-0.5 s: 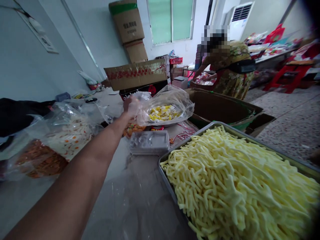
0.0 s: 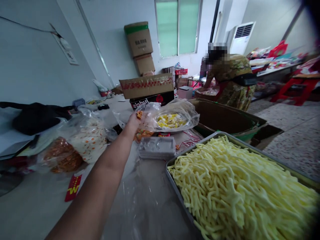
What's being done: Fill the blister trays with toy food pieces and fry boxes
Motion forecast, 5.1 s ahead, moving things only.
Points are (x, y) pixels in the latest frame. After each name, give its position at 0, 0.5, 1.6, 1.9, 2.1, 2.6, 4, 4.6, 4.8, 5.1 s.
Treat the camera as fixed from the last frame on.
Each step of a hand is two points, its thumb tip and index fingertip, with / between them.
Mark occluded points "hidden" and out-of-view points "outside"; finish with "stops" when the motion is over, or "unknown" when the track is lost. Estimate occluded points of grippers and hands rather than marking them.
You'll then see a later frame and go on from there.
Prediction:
handful of toy pizza pieces: hidden (123, 150) outside outside outside outside outside outside outside outside
round toy pizza: hidden hidden hidden outside (108, 238) (111, 211) (111, 209) stops
round toy pizza: hidden hidden hidden hidden outside (138, 202) stops
round toy pizza: hidden hidden hidden hidden hidden hidden (162, 219) (162, 202) (162, 198) (162, 198)

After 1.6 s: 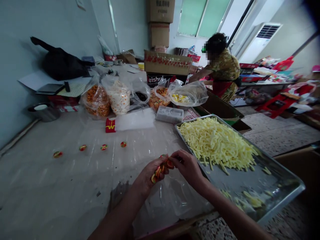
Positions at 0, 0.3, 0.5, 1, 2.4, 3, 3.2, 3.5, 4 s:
handful of toy pizza pieces: (159, 172) (147, 172) (136, 165) (113, 170) (154, 153) (156, 147) (156, 161) (155, 170) (161, 183)
round toy pizza: hidden (159, 163) (149, 142) (141, 139) stops
round toy pizza: hidden hidden (146, 157) (158, 137) stops
round toy pizza: hidden hidden hidden hidden hidden hidden hidden (193, 160) (197, 174)
left hand: (167, 156)/(169, 160) (156, 159)/(157, 160) (143, 155)/(143, 152) (120, 157)/(122, 154) (162, 145)/(160, 143) (159, 140)/(161, 139) (162, 148)/(163, 150) (160, 160)/(166, 159) (174, 170)/(173, 170)
right hand: (171, 158)/(171, 160) (161, 156)/(160, 159) (148, 139)/(149, 141) (141, 137)/(141, 138) (173, 140)/(173, 140) (167, 139)/(165, 135) (162, 152)/(158, 153) (192, 159)/(191, 156) (197, 170)/(193, 171)

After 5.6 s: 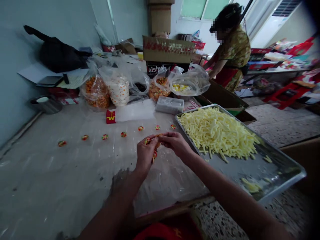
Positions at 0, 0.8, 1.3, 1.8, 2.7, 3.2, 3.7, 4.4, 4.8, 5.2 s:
handful of toy pizza pieces: (153, 148) (138, 136) (147, 150) (149, 161) (126, 173) (108, 173) (99, 170) (69, 173) (53, 185) (57, 191)
round toy pizza: (160, 136) (164, 116) stops
round toy pizza: hidden hidden hidden (157, 149) (149, 164) stops
round toy pizza: hidden hidden hidden hidden (139, 160) (131, 159) (125, 177) stops
round toy pizza: hidden hidden hidden hidden hidden hidden hidden (79, 168) (100, 182) (100, 184)
left hand: (160, 137)/(158, 136) (142, 129)/(145, 128) (157, 142)/(157, 142) (162, 152)/(160, 152) (138, 163)/(137, 157) (115, 157)/(117, 157) (98, 155)/(99, 158) (68, 164)/(62, 166) (53, 181)/(51, 174) (67, 185)/(65, 172)
right hand: (159, 137)/(160, 138) (166, 117)/(166, 117) (150, 134)/(148, 133) (171, 158)/(172, 157) (153, 169)/(151, 170) (128, 162)/(131, 161) (123, 180)/(120, 180) (68, 174)/(80, 169) (105, 188)/(102, 190) (63, 181)/(71, 179)

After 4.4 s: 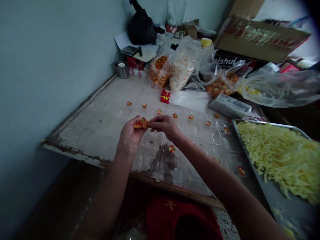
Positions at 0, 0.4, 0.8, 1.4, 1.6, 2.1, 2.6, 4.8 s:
handful of toy pizza pieces: (140, 124) (131, 127) (133, 132) (107, 135) (108, 137) (90, 143) (83, 141) (117, 128)
round toy pizza: (146, 124) (151, 143) stops
round toy pizza: hidden hidden (138, 130) (131, 137) stops
round toy pizza: hidden hidden hidden hidden hidden (97, 143) (97, 136) (92, 124)
left hand: (140, 117)/(138, 117) (133, 125)/(131, 119) (142, 132)/(137, 123) (110, 132)/(108, 127) (114, 134)/(111, 129) (94, 140)/(93, 134) (89, 135)/(85, 134) (119, 120)/(118, 122)
right hand: (147, 124)/(150, 125) (155, 148)/(153, 149) (139, 128)/(140, 129) (132, 136)/(130, 135) (124, 132)/(126, 132) (113, 131)/(111, 133) (93, 135)/(99, 136) unknown

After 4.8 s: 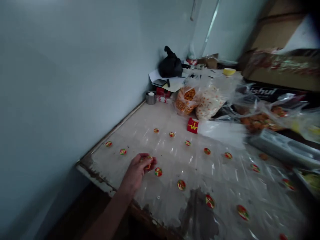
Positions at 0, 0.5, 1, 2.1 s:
handful of toy pizza pieces: (149, 163) (146, 152) (132, 142) (118, 142)
round toy pizza: hidden (152, 144) (145, 123) hidden
left hand: (152, 155)/(150, 155) (153, 145)/(151, 143) (136, 139)/(135, 135) (119, 138)/(119, 134)

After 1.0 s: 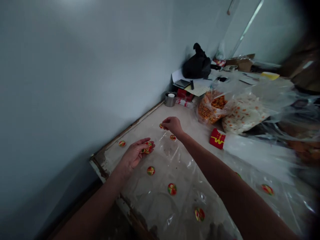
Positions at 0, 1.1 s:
handful of toy pizza pieces: (147, 147) (132, 143)
left hand: (151, 145)/(151, 139) (133, 139)/(134, 135)
right hand: (163, 125)/(163, 124) (148, 120)/(148, 120)

